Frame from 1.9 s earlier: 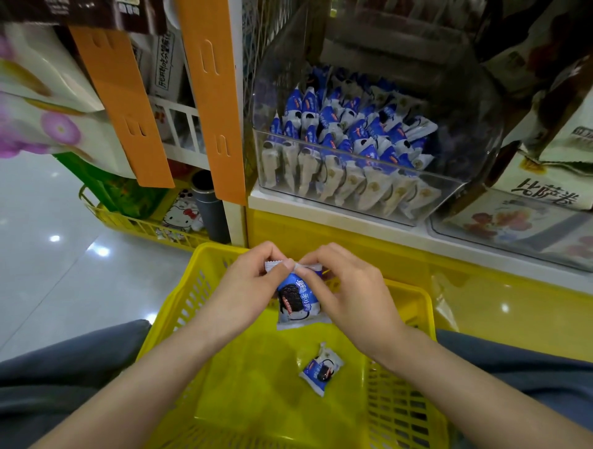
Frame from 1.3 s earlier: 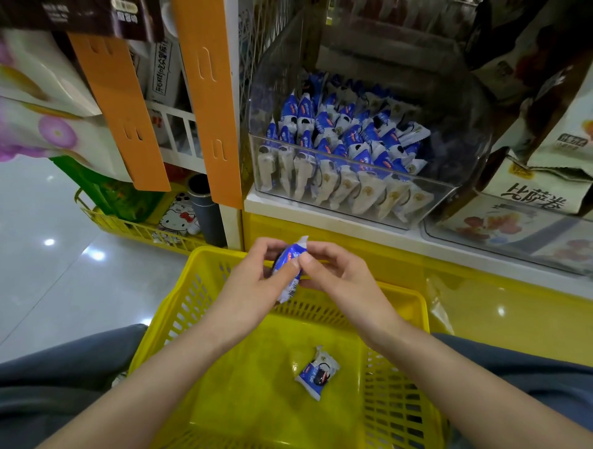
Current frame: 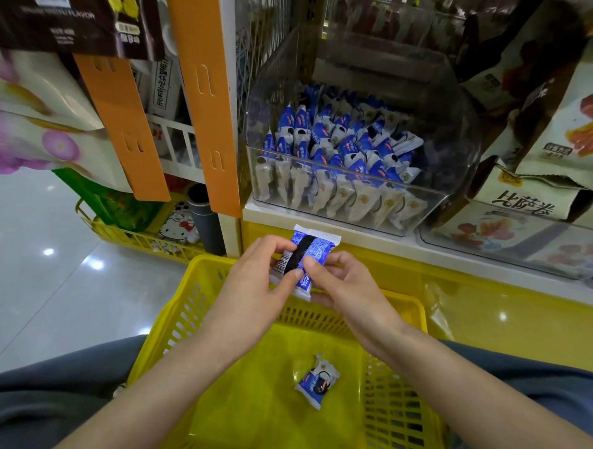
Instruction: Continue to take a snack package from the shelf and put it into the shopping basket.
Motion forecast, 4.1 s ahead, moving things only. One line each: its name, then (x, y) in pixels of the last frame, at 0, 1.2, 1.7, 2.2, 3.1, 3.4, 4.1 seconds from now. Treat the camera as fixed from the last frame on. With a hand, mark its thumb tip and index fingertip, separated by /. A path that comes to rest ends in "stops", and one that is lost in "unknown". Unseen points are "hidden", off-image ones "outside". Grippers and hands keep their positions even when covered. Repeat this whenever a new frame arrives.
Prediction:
blue and white cookie packet: (305, 260) (301, 269) (308, 249) (301, 260) (259, 175) (266, 179) (263, 169)
blue and white cookie packet: hidden hidden hidden hidden hidden (349, 148) (331, 112)
left hand: (301, 268)/(300, 247) (291, 251)/(291, 248) (285, 221)/(310, 233) (292, 227)/(305, 230) (259, 168)/(258, 156) (265, 171)/(264, 163) (239, 158)/(257, 165)
right hand: (301, 260)/(307, 259) (288, 281)/(307, 264) (285, 271)/(314, 222) (303, 244)/(299, 243) (341, 127)/(347, 128) (335, 137)/(349, 143) (349, 57)/(350, 57)

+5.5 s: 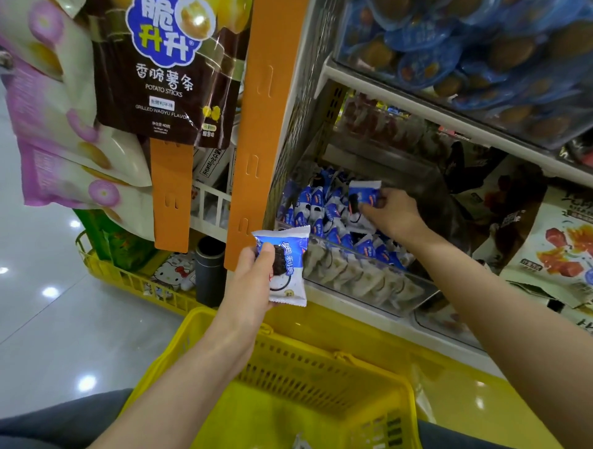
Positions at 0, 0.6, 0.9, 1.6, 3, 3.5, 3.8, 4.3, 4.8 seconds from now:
blue and white cookie packet: (362, 205) (348, 226) (342, 222) hidden hidden hidden hidden hidden hidden
blue and white cookie packet: (284, 265) (294, 260) (297, 262) (306, 301) (320, 371) (319, 360) (314, 360) (320, 376) (332, 361)
left hand: (270, 243)/(284, 247) (278, 236)/(294, 240) (282, 238)/(297, 246) (297, 275)/(309, 281) (330, 372)/(322, 365) (294, 335)/(299, 350) (298, 332)/(294, 351) (310, 343)/(311, 363) (307, 334)/(309, 345)
right hand: (359, 202)/(363, 205) (335, 212)/(355, 220) (330, 209)/(344, 220) (345, 225)/(340, 220) (335, 350)/(337, 359) (317, 382)/(313, 378) (307, 377)/(323, 327) (318, 347)/(320, 358) (334, 337)/(335, 339)

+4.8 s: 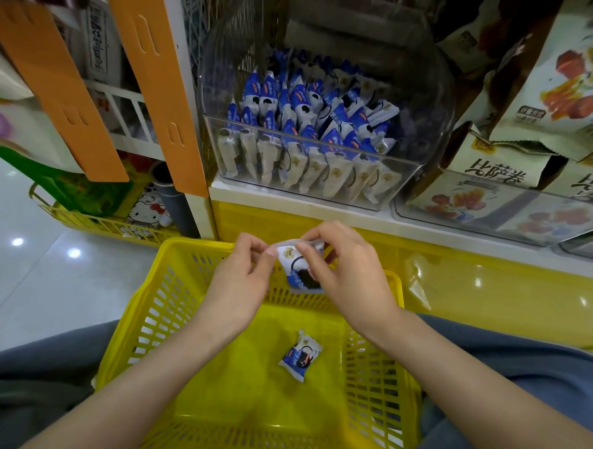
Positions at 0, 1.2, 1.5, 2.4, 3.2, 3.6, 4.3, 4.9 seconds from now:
blue and white cookie packet: (300, 266) (295, 248) (293, 250) (288, 257) (274, 217) (252, 170) (250, 168) (254, 165)
blue and white cookie packet: hidden hidden hidden hidden hidden hidden (338, 109) (296, 146)
left hand: (273, 244)/(274, 254) (302, 258)/(289, 227) (295, 255)/(291, 228) (276, 246)/(274, 233) (274, 204)/(278, 194) (245, 155)/(238, 141) (243, 155)/(248, 152) (233, 152)/(252, 164)
right hand: (297, 241)/(300, 243) (303, 236)/(298, 240) (295, 248)/(298, 239) (277, 266)/(297, 248) (279, 214)/(285, 207) (331, 79)/(331, 64) (338, 88)/(348, 81) (290, 132)/(297, 128)

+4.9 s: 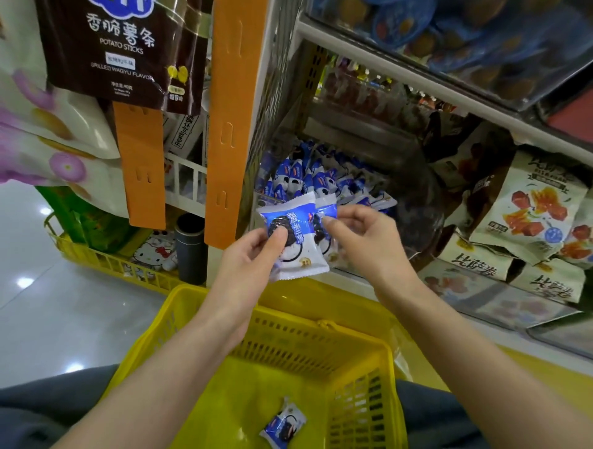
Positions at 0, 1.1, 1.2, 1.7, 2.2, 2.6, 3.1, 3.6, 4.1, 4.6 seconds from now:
blue and white cookie packet: (293, 237) (298, 248) (331, 205) (343, 190) (341, 193) (340, 201) hidden hidden hidden hidden
blue and white cookie packet: (324, 225) (267, 250) (268, 242) (265, 234) (267, 232) (271, 237) (291, 269) (292, 309) (306, 294) (300, 288)
left hand: (282, 226)/(288, 235) (264, 219)/(266, 225) (260, 225)/(257, 221) (262, 223)/(253, 212) (266, 222)/(252, 210) (270, 225)/(257, 212) (288, 246)/(292, 245) (295, 266)/(294, 284) (317, 293)/(308, 277) (293, 267)/(300, 273)
right hand: (323, 215)/(326, 211) (306, 248)/(307, 228) (337, 206)/(340, 188) (350, 186)/(358, 176) (339, 187)/(346, 180) (334, 192)/(333, 193) (311, 236)/(305, 224) (303, 278)/(299, 280) (324, 269)/(324, 274) (297, 314)/(310, 271)

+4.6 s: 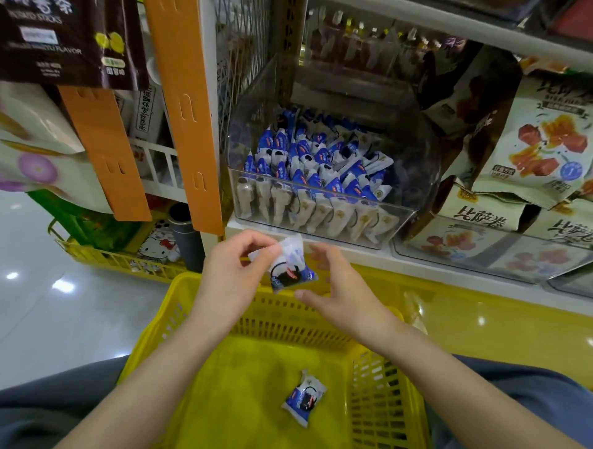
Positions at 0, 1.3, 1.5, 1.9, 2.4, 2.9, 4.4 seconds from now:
blue and white cookie packet: (287, 264) (294, 257) (292, 256) (289, 256) (286, 249) (308, 280) (297, 259)
left hand: (278, 243)/(284, 248) (296, 248)/(294, 239) (296, 250)/(292, 240) (288, 249)/(284, 241) (271, 233)/(266, 236) (305, 260)/(303, 246) (293, 243)/(293, 246)
right hand: (291, 290)/(302, 245) (297, 254)/(295, 244) (300, 253)/(291, 242) (303, 253)/(293, 243) (299, 253)/(291, 252) (308, 246)/(309, 257) (303, 246)/(279, 267)

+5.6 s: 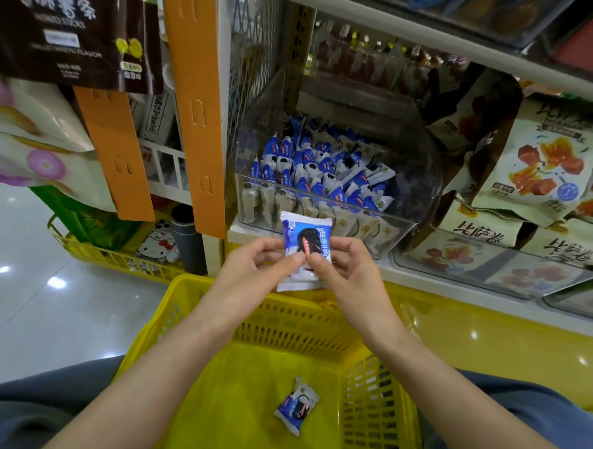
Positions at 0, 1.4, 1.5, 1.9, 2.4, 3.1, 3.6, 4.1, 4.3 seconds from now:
blue and white cookie packet: (305, 251) (277, 189) (279, 193) (299, 226) (335, 183) (349, 171) (348, 177) hidden hidden
blue and white cookie packet: hidden (334, 170) (328, 192) (275, 238) (273, 235) (270, 226) (273, 227) (291, 264) (295, 284)
left hand: (303, 249)/(298, 237) (265, 200)/(259, 181) (270, 207)/(266, 189) (285, 226)/(278, 215) (266, 218)/(268, 212) (257, 206)/(260, 202) (261, 207)/(262, 200) (287, 246)/(293, 243) (289, 251)/(292, 258)
right hand: (306, 255)/(316, 239) (333, 154)/(335, 157) (320, 184)/(321, 191) (327, 204)/(309, 213) (338, 176)/(340, 167) (348, 175)/(358, 174) (340, 168)/(349, 185) (304, 237)/(301, 230) (308, 260)/(303, 254)

